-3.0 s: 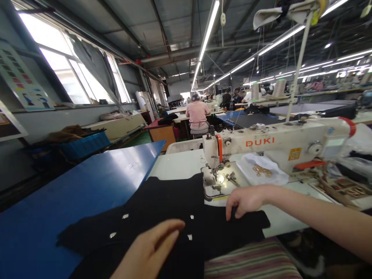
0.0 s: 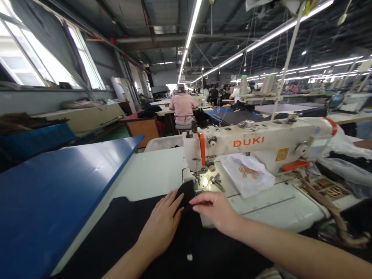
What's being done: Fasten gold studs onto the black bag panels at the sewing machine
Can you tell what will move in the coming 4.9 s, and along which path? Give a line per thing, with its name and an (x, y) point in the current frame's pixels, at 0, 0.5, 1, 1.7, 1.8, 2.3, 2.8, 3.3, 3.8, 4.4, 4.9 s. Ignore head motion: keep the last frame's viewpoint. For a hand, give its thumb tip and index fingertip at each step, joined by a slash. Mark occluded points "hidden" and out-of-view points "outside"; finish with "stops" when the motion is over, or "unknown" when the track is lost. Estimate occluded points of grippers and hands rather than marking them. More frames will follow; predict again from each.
black fabric bag panel: (166, 244) (176, 220) stops
small black fabric loop: (189, 205) (182, 204) (185, 198) (184, 181) (185, 181) (187, 185) (189, 190) (187, 189) (189, 190) (188, 190) (188, 194)
small gold metal ring: hidden hidden hidden hidden hidden (243, 175) (196, 189) (194, 188) (193, 189) (189, 192) (189, 194)
left hand: (181, 210)/(184, 195) (176, 208)/(180, 199) (187, 198)/(186, 195) (186, 183)/(184, 182) (186, 183)/(185, 182) (187, 185)/(187, 187) (191, 190)/(187, 192) (189, 188)/(184, 192) (189, 190)/(185, 195) (187, 185)/(186, 192) (190, 195)/(187, 194)
right hand: (193, 209)/(189, 205) (186, 207)/(183, 203) (187, 202)/(182, 198) (248, 174)/(248, 178) (248, 175)/(247, 178) (247, 175)/(244, 174) (196, 193)/(198, 192) (195, 190)/(197, 190) (194, 193)/(194, 193) (188, 192)/(193, 193) (188, 194)/(190, 194)

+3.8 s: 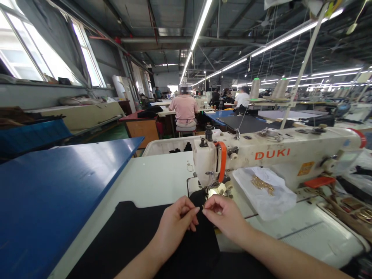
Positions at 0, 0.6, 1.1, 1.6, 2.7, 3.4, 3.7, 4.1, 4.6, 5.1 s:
black fabric bag panel: (183, 257) (183, 257) (183, 257) (183, 257) (183, 257) (183, 257) (183, 257) (181, 264) outside outside
small black fabric loop: (199, 208) (199, 210) (199, 215) (199, 214) (202, 210) (202, 211) (203, 212) (204, 222) (206, 209) (208, 208)
small gold metal ring: (203, 207) (201, 212) (200, 214) (198, 216) (200, 215) (200, 213) (201, 215) (198, 222) (202, 210) hidden
left hand: (200, 208)/(195, 215) (199, 204)/(196, 210) (202, 216)/(197, 214) (199, 217)/(195, 213) (201, 216)/(197, 213) (203, 215)/(202, 214) (203, 217)/(203, 217) (196, 219)/(202, 200) (200, 231)/(202, 204) (207, 211)/(209, 215)
right hand: (205, 212)/(206, 212) (201, 214)/(204, 212) (200, 215)/(201, 214) (203, 217)/(202, 218) (206, 212)/(207, 214) (205, 213)/(205, 209) (207, 215)/(204, 216) (208, 223)/(209, 226) (209, 214)/(209, 216) (210, 212)/(210, 217)

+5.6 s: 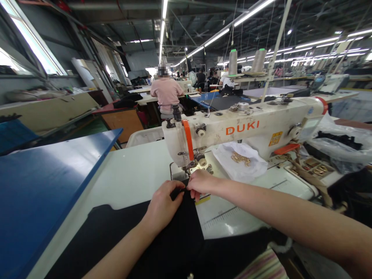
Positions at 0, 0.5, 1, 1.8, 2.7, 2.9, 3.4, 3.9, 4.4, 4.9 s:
black fabric bag panel: (166, 248) (165, 251) (166, 250) (168, 244) (167, 239) (168, 238) (167, 240) (167, 242) (172, 231) (171, 222)
small black fabric loop: (187, 188) (187, 189) (188, 189) (189, 191) (190, 190) (191, 189) (188, 190) (187, 190) (189, 179) (189, 177)
left hand: (180, 192)/(184, 189) (184, 191)/(187, 196) (185, 192)/(187, 196) (186, 191)/(187, 196) (186, 189)/(189, 191) (187, 190)/(190, 190) (186, 192)/(190, 192) (185, 193)/(190, 193) (188, 182)/(191, 184) (187, 179)/(190, 179)
right hand: (188, 190)/(189, 194) (189, 189)/(189, 195) (195, 192)/(194, 196) (197, 226)/(191, 226) (196, 222)/(191, 218) (196, 222)/(191, 218) (193, 205)/(192, 201) (193, 203)/(193, 202) (195, 191)/(195, 191) (195, 186)/(194, 188)

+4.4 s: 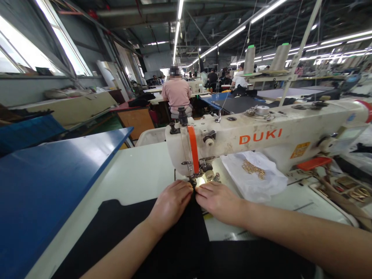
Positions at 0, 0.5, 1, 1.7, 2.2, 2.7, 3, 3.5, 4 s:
black fabric bag panel: (171, 248) (171, 236) (170, 235) (167, 243) (169, 242) (170, 233) (170, 233) (170, 235) (169, 237)
left hand: (192, 192)/(195, 194) (191, 188)/(195, 189) stops
right hand: (199, 202)/(200, 202) (199, 197)/(199, 199) (198, 198)/(199, 198) (200, 216)/(193, 213) (199, 215)/(193, 213) (197, 212)/(195, 210) stops

